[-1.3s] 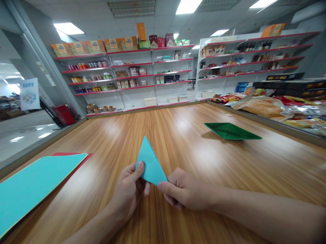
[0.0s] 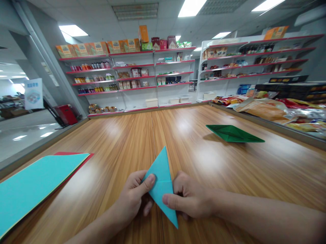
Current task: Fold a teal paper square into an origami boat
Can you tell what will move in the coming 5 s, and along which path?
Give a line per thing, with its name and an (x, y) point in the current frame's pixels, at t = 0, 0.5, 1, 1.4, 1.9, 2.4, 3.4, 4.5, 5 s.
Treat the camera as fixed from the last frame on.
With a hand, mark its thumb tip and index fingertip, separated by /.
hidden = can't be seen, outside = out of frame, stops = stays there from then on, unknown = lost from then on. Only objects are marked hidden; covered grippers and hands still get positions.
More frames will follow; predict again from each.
folded teal origami paper: (161, 183) (162, 187) (166, 195) (168, 196) (169, 195) (162, 187) (160, 177) (154, 175) (154, 176)
left hand: (158, 175)/(156, 193) (160, 178)/(161, 197) (163, 182)/(162, 202) (167, 182)/(160, 201) (167, 180)/(156, 201) (160, 169)/(153, 192) (160, 169)/(156, 186) (151, 168)/(150, 188) (150, 168)/(146, 187)
right hand: (161, 200)/(183, 214) (164, 182)/(180, 203) (166, 169)/(180, 191) (170, 159)/(182, 181) (173, 152)/(181, 174) (167, 165)/(176, 188) (161, 173)/(168, 200) (156, 194)/(171, 222) (159, 207)/(169, 228)

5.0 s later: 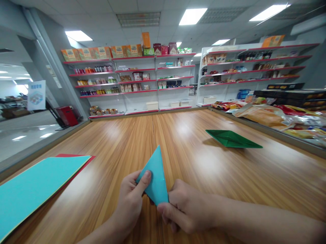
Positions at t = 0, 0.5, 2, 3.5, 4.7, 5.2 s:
folded teal origami paper: (155, 180) (152, 177) (150, 169) (157, 171) stops
left hand: (151, 171)/(147, 190) (148, 169)/(147, 189) (147, 161)/(146, 176) (156, 162)/(152, 175) (150, 163)/(148, 178) (154, 164)/(149, 179)
right hand: (160, 210)/(170, 231) (154, 207)/(168, 228) (156, 191)/(170, 213) (160, 196)/(176, 220) (155, 190)/(166, 212) (156, 193)/(168, 215)

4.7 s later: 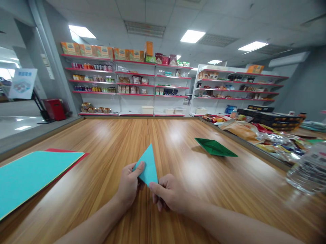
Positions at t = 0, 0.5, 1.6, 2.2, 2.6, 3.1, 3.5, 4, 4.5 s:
folded teal origami paper: (148, 168) (150, 168) (150, 169) (150, 169) (150, 170) (149, 170) (149, 170) (149, 169) (153, 176)
left hand: (146, 160)/(142, 174) (149, 161)/(143, 174) (147, 161)/(143, 174) (148, 161)/(143, 174) (148, 161)/(144, 173) (150, 163)/(144, 174) (148, 162)/(143, 174) (147, 161)/(142, 174) (151, 166)/(145, 181)
right hand: (148, 182)/(155, 203) (149, 185)/(157, 204) (148, 188)/(157, 211) (148, 188)/(156, 212) (147, 192)/(157, 217) (149, 197)/(158, 219) (149, 196)/(158, 220) (148, 194)/(159, 213) (152, 186)/(163, 210)

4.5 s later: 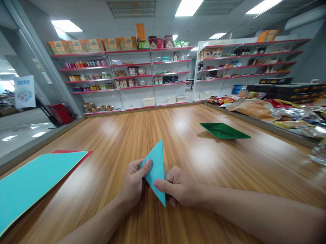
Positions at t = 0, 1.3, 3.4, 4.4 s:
folded teal origami paper: (155, 170) (164, 185) (155, 169) (152, 166)
left hand: (152, 160)/(148, 175) (164, 170)/(158, 186) (154, 159)/(151, 171) (151, 157)/(148, 167)
right hand: (154, 182)/(169, 205) (170, 148)/(180, 166) (154, 193)/(165, 216) (154, 195)/(165, 219)

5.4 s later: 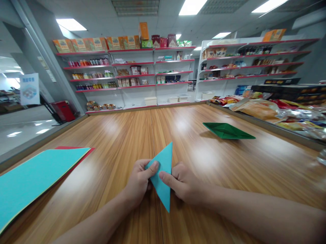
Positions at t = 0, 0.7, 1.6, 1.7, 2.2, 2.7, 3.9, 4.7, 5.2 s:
folded teal origami paper: (161, 171) (163, 180) (164, 183) (165, 184) (162, 180) (161, 176) (159, 170) (159, 170) (159, 151)
left hand: (159, 161)/(152, 177) (165, 165)/(156, 180) (166, 168)/(155, 183) (167, 168)/(156, 184) (164, 164)/(157, 178) (161, 161)/(159, 176) (156, 157)/(149, 174) (158, 157)/(150, 175) (156, 152)/(157, 160)
right hand: (161, 175)/(177, 191) (166, 162)/(182, 180) (170, 147)/(176, 165) (169, 148)/(177, 166) (172, 145)/(180, 165) (166, 154)/(173, 179) (157, 179)/(169, 207) (153, 205)/(168, 218) (160, 163)/(164, 187)

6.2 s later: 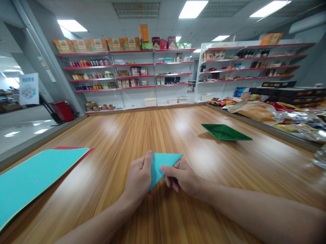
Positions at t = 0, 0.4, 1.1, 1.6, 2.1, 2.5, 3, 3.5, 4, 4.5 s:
folded teal origami paper: (160, 166) (158, 167) (162, 156) (159, 158) (158, 158) (158, 158) (156, 157) (157, 160) (160, 164) (159, 164)
left hand: (156, 151)/(151, 171) (153, 152)/(144, 172) (165, 164)/(157, 146) (166, 163)/(160, 143) (158, 160)/(159, 145) (152, 159)/(158, 146) (154, 159)/(154, 145) (153, 162)/(164, 155) (163, 163)/(160, 149) (159, 158)/(158, 150)
right hand: (159, 170)/(169, 189) (176, 141)/(178, 157) (165, 155)/(168, 163) (161, 161)/(158, 148) (165, 156)/(160, 142) (168, 153)/(158, 146) (170, 153)/(158, 147) (160, 180)/(153, 150) (160, 187)/(161, 141) (160, 183)/(164, 141)

